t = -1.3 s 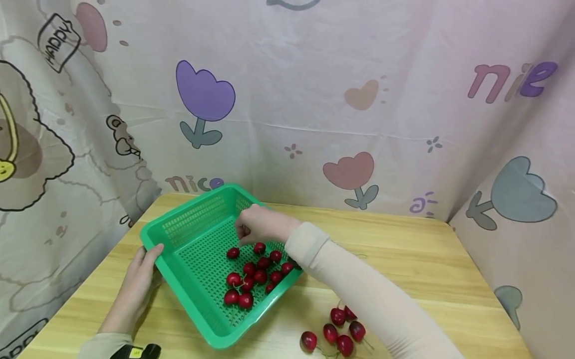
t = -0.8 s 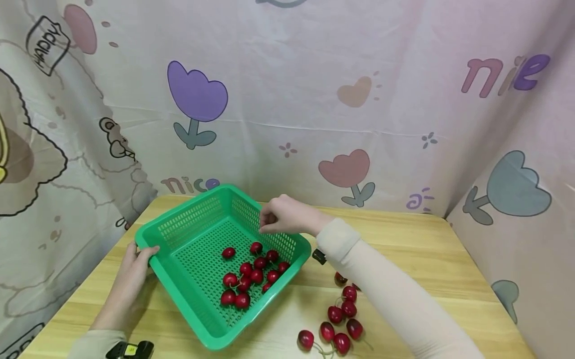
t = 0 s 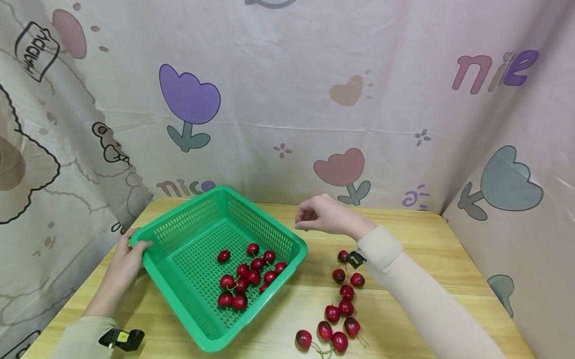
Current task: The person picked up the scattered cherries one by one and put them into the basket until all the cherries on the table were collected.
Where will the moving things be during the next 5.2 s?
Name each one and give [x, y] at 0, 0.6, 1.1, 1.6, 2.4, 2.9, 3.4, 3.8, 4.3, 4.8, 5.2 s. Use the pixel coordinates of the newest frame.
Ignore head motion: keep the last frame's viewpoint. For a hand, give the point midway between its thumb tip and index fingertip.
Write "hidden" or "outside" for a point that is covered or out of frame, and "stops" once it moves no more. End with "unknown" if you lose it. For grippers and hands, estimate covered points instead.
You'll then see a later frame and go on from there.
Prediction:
single red cherry: [343, 256] [343, 256] [343, 256] [344, 256] [342, 249] [339, 241] [332, 229] [318, 224] [294, 230] [277, 244] [264, 261]
right hand: [291, 230] [336, 239] [350, 256] [350, 261] [350, 253] [347, 246] [340, 233] [327, 227] [303, 232] [285, 245] [270, 261]

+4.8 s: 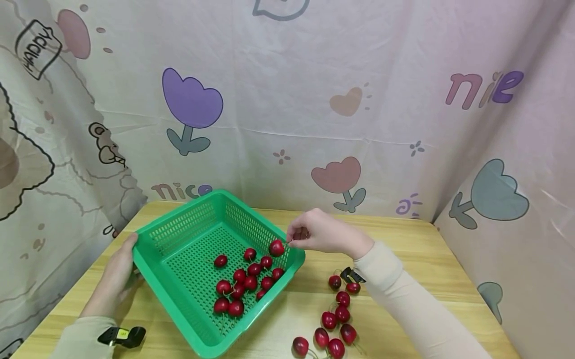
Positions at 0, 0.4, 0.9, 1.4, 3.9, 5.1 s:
single red cherry: [277, 248] [264, 265] [257, 281] [255, 290] [247, 301] [247, 301]
right hand: [284, 249] [269, 265] [263, 278] [259, 287] [324, 271] [334, 276]

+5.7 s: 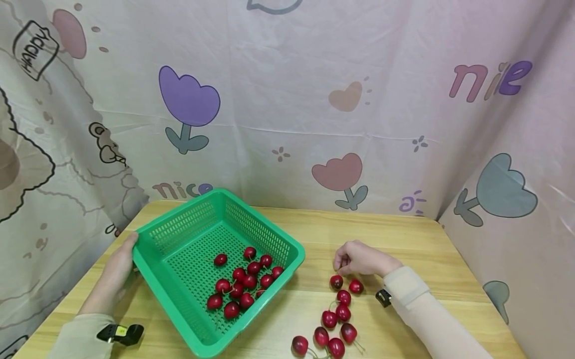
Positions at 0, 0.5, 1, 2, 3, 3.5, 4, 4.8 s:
pair of red cherries: [346, 284] [344, 285] [342, 279] [333, 252] [292, 232] [271, 233] [254, 240] [243, 253]
right hand: [334, 277] [336, 274] [337, 268] [330, 245] [288, 222] [263, 225] [242, 233] [230, 249]

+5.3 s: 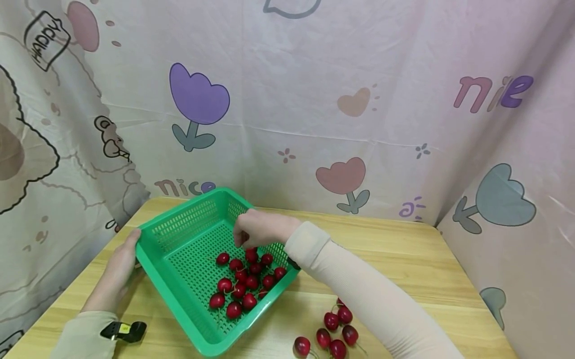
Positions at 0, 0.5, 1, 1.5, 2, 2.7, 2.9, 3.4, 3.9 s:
right hand: [233, 251] [242, 253] [264, 248] [298, 249] [316, 278] [320, 354] outside outside outside

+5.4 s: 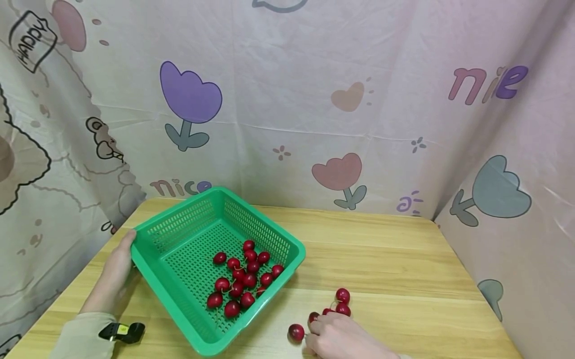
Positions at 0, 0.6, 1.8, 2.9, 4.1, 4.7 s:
pair of red cherries: [305, 327] [305, 325] [303, 324] [299, 321] [299, 316] [294, 314]
right hand: outside outside [306, 357] [308, 353] [299, 349] [304, 344]

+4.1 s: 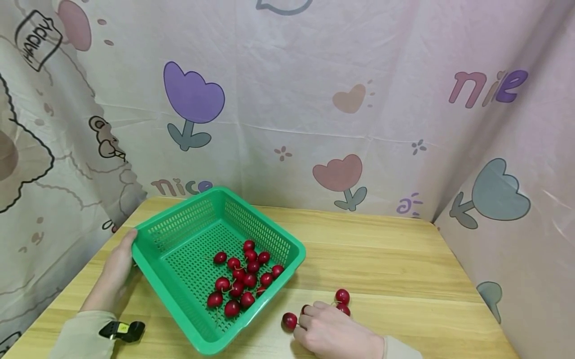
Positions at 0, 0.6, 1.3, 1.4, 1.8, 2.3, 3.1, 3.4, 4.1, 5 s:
pair of red cherries: [298, 316] [294, 314] [290, 320] [290, 323] [292, 326] [298, 319] [302, 297] [306, 284] [296, 252] [264, 238]
right hand: [299, 349] [304, 344] [304, 333] [305, 333] [311, 326] [312, 314] [314, 297] [319, 283] [310, 250] [270, 230]

